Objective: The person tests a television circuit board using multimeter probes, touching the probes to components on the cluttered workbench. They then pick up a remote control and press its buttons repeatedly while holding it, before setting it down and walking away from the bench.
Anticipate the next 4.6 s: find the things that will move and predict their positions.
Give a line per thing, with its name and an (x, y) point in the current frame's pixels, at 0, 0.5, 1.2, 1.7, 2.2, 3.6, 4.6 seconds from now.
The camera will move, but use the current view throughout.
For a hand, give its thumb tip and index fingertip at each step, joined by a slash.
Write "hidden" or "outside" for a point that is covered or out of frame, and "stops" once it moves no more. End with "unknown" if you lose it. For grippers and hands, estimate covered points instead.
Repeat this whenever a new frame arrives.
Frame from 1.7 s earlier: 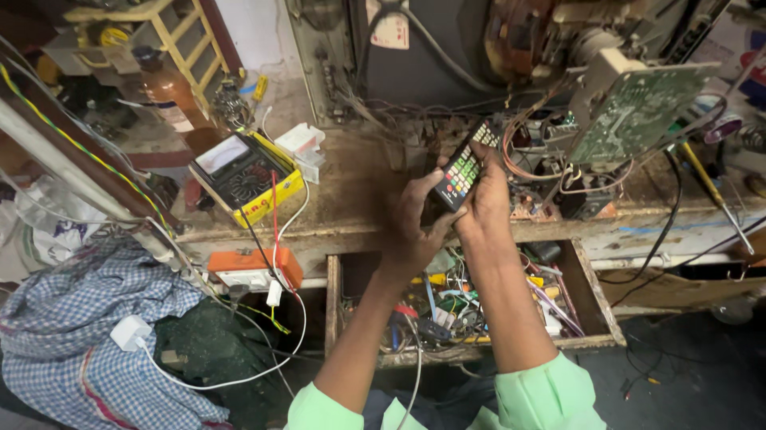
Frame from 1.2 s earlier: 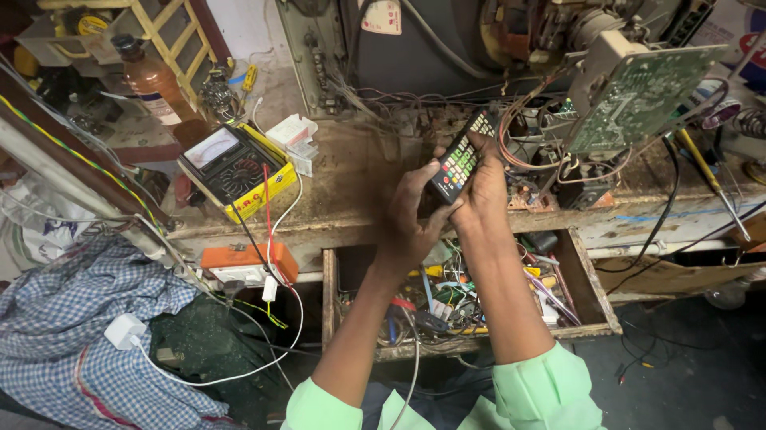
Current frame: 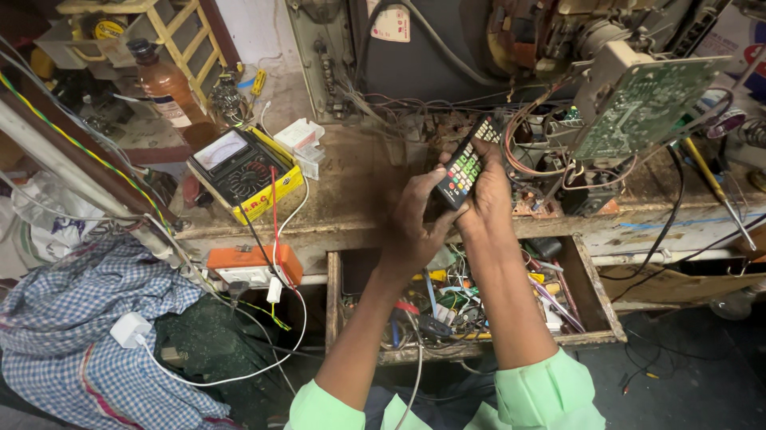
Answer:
right hand: (478, 138)/(470, 144) (483, 152)/(461, 138) (478, 149)/(455, 138) (474, 145)/(463, 142) (477, 144)/(468, 146) (473, 142)/(463, 146) (482, 153)/(456, 137)

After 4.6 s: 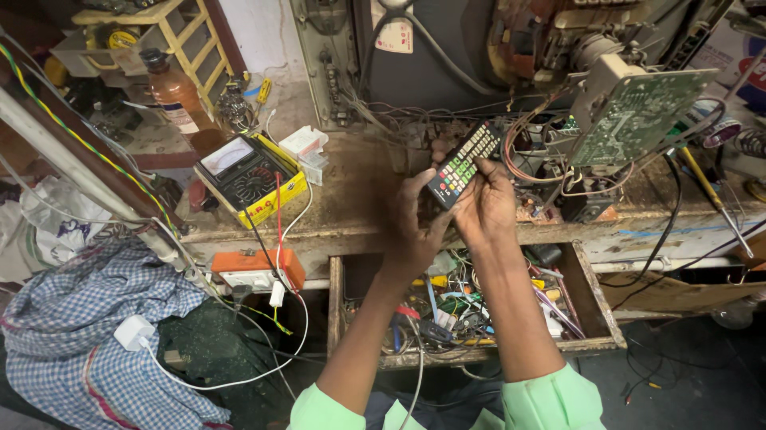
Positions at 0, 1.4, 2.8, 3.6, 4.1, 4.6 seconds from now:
right hand: (483, 160)/(457, 144) (469, 163)/(469, 163) (473, 161)/(454, 151) (467, 159)/(458, 156) stops

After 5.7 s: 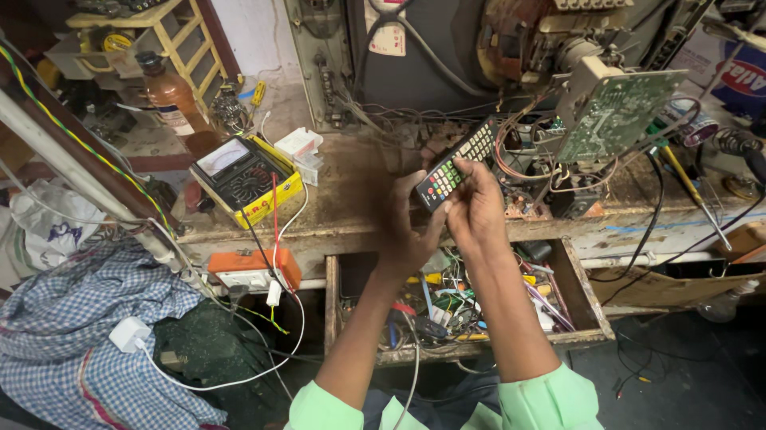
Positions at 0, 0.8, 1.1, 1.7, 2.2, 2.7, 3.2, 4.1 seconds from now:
black remote control with coloured buttons: (456, 164) (452, 177) (453, 183) (447, 181) (456, 193) (459, 177) (400, 158) (391, 166)
left hand: (445, 206)/(420, 175) (453, 214)/(421, 181) (453, 214)/(425, 183) (449, 214)/(416, 185) (466, 230)/(431, 193) (438, 223)/(429, 193) (401, 199)/(389, 166) (396, 188)/(394, 179)
right hand: (464, 161)/(458, 160) (459, 185)/(458, 169) (461, 193)/(463, 176) (469, 221)/(482, 178) (477, 226)/(485, 188) (458, 214)/(480, 167) (423, 221)/(420, 172) (529, 273)/(528, 261)

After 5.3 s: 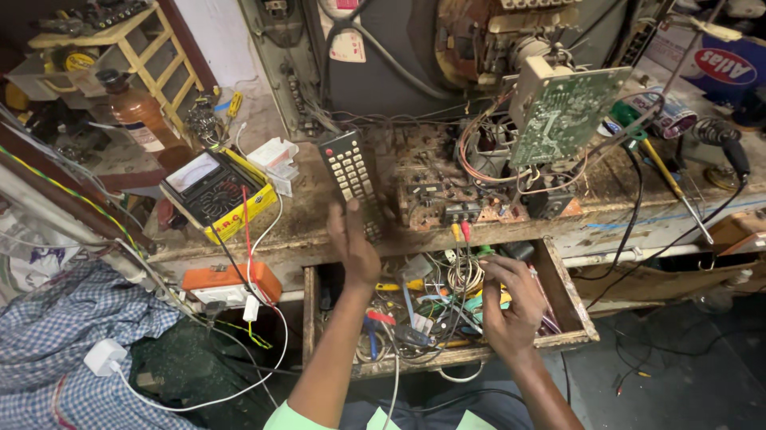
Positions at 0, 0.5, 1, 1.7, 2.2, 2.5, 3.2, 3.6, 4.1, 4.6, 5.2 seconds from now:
black remote control with coloured buttons: (353, 185) (361, 186) (382, 195) (425, 223) (392, 192) (346, 187) stops
left hand: (357, 211)/(359, 196) (359, 203)/(373, 198) (374, 222)/(380, 219) (413, 230)/(413, 213) (377, 210)/(381, 206) (341, 209)/(345, 199) (345, 202)/(330, 193) (337, 198)/(341, 187) (336, 198)/(341, 188) (337, 199)/(338, 187) (340, 202)/(331, 193)
right hand: (488, 276)/(484, 264) (487, 279)/(481, 266) (477, 265)/(472, 254) (420, 252)/(436, 220) (433, 259)/(442, 230) (485, 270)/(486, 255) (506, 263)/(504, 253) (499, 259)/(500, 258) (495, 263)/(494, 256) (490, 260)/(489, 255) (485, 264)/(480, 256)

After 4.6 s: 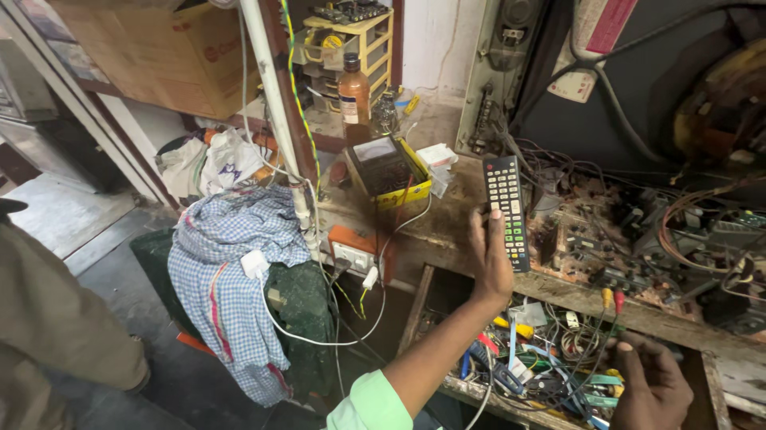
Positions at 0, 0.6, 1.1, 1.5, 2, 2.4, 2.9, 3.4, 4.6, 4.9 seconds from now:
left hand: (493, 217)/(491, 206) (490, 221)/(477, 209) (489, 220)/(473, 208) (492, 220)/(478, 209) (491, 222)/(477, 211) (500, 232)/(483, 208) (523, 221)/(504, 211) (546, 242)/(523, 231) (546, 234)/(530, 225) (544, 236)/(531, 229)
right hand: (625, 345)/(624, 339) (617, 346)/(614, 336) (613, 344)/(609, 333) (612, 345)/(607, 334) (613, 346)/(609, 336) (612, 346)/(609, 336) (611, 345)/(607, 335) (617, 347)/(613, 340) (611, 346)/(613, 343) (608, 347)/(606, 342)

